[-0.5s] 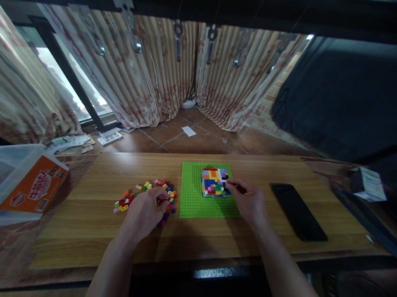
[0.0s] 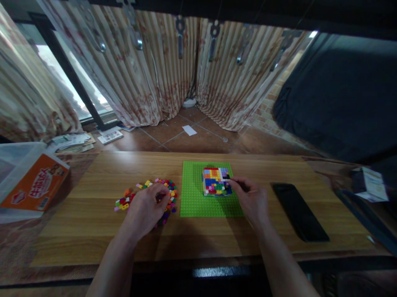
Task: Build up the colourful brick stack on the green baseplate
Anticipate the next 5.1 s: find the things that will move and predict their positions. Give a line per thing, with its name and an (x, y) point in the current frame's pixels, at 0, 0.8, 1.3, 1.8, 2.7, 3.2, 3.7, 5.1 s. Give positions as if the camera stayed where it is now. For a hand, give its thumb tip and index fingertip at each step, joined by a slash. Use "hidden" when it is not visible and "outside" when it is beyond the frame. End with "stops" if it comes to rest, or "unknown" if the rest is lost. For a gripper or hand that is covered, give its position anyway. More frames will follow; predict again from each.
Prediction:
small orange brick: hidden hidden hidden (208, 195) (229, 181) (230, 179) (227, 179) hidden
left hand: (169, 196)/(170, 200) (181, 193)/(183, 198) (204, 196)/(202, 192) (212, 197)/(210, 185) (209, 197)/(209, 186) (208, 198)/(209, 187) (208, 199)/(208, 186) (160, 188)/(164, 180)
right hand: (230, 181)/(229, 180) (225, 178)/(227, 179) (221, 188)/(217, 185) (210, 197)/(205, 193) (229, 182)/(227, 180) (231, 178)/(228, 178) (227, 177)/(227, 179) (172, 194)/(169, 196)

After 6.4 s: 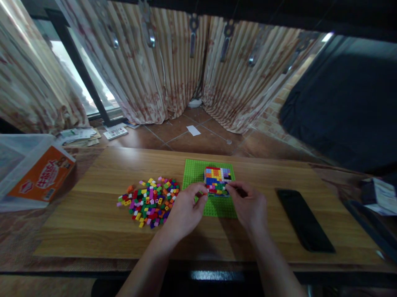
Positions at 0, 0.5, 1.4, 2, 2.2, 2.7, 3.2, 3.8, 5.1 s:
small red-orange brick: hidden hidden (205, 192) (209, 193) (218, 189) (230, 186) (232, 184) (229, 183) hidden
left hand: (206, 196)/(210, 199) (206, 197)/(210, 199) (206, 193)/(209, 194) (211, 196)/(212, 186) (210, 194)/(212, 186) (209, 196)/(210, 186) (209, 197)/(210, 185) (208, 199)/(210, 186) (174, 190)/(178, 190)
right hand: (229, 185)/(227, 186) (233, 180)/(233, 184) (241, 178)/(237, 182) (212, 195)/(205, 192) (222, 189)/(218, 188) (231, 186)/(229, 185) (232, 183)/(232, 183) (228, 181)/(231, 183) (235, 182)/(235, 183)

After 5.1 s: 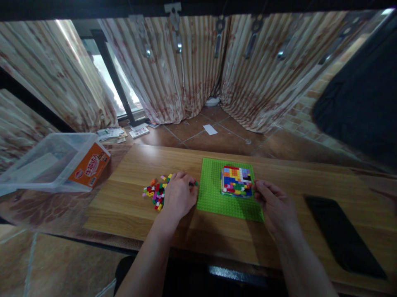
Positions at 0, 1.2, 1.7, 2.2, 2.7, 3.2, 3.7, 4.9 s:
small green brick: (195, 183) (233, 199) (253, 185) (253, 188) (252, 187) (251, 187) (251, 187) hidden
left hand: (192, 186)/(195, 186) (236, 197)/(231, 195) (229, 188)/(227, 188) (228, 188)/(227, 189) (228, 189)/(227, 191) (228, 192)/(227, 181) (230, 195)/(234, 184) (187, 172)/(185, 167)
right hand: (256, 183)/(255, 183) (233, 201)/(229, 195) (254, 187)/(251, 184) (253, 187)/(252, 186) (252, 187)/(252, 186) (251, 187)/(254, 188) (251, 187)/(253, 189) (192, 207)/(190, 207)

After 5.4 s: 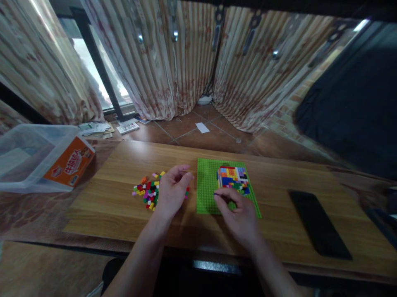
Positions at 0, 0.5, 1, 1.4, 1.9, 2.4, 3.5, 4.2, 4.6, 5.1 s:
small pink brick: (215, 194) (246, 188) (244, 187) (242, 187) hidden hidden hidden hidden hidden hidden
small magenta brick: hidden hidden hidden hidden hidden (185, 198) (250, 178) (246, 184) stops
left hand: (193, 173)/(191, 168) (212, 182)/(211, 177) (215, 185)/(215, 179) (220, 189)/(220, 182) (191, 169)/(188, 163) (177, 168)/(176, 163) (188, 170)/(185, 165) (193, 171)/(190, 166) stops
right hand: (217, 196)/(214, 197) (247, 188)/(247, 186) (244, 187)/(247, 186) (243, 186)/(249, 188) (247, 185)/(245, 188) (188, 201)/(183, 200) (251, 180)/(250, 177) (249, 187)/(245, 187) (247, 185)/(246, 184) (246, 184)/(247, 183)

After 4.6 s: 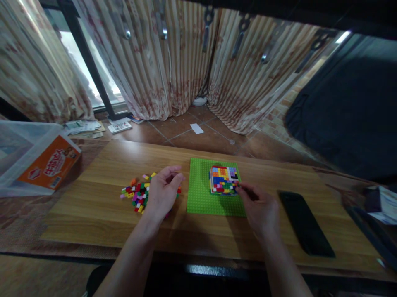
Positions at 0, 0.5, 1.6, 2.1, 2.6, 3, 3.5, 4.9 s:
small dark brick: hidden hidden hidden hidden (176, 199) (177, 198) (236, 183) (237, 183)
left hand: (184, 174)/(183, 169) (185, 175)/(184, 170) (166, 167)/(164, 162) (164, 169)/(163, 165) (167, 170)/(166, 166) (172, 170)/(168, 165) (180, 172)/(177, 167) (192, 181)/(193, 176)
right hand: (238, 187)/(237, 185) (237, 185)/(239, 185) (206, 195)/(202, 195) (177, 199)/(175, 196) (178, 201)/(174, 203) (178, 201)/(174, 201) (236, 186)/(236, 184) (237, 182)/(236, 185)

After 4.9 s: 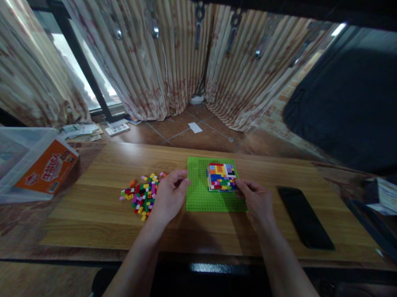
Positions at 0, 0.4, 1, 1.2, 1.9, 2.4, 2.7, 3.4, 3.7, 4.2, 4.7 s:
small purple brick: hidden hidden hidden hidden (169, 211) (233, 183) (238, 186) (235, 187) (234, 187) (235, 185) hidden
left hand: (191, 180)/(191, 176) (191, 180)/(192, 176) (155, 168)/(153, 163) (154, 168)/(153, 164) (155, 167)/(154, 163) (163, 166)/(161, 163) (169, 166)/(166, 163) (170, 167)/(167, 164) (172, 167)/(168, 164) (170, 167)/(167, 165) (162, 168)/(161, 164)
right hand: (236, 180)/(235, 182) (238, 179)/(236, 183) (175, 214)/(171, 215) (167, 219)/(165, 219) (174, 213)/(167, 211) (234, 186)/(232, 183) (240, 187)/(240, 187) (237, 187)/(236, 188) (236, 187)/(233, 188) (247, 183)/(246, 182) (193, 204)/(187, 204)

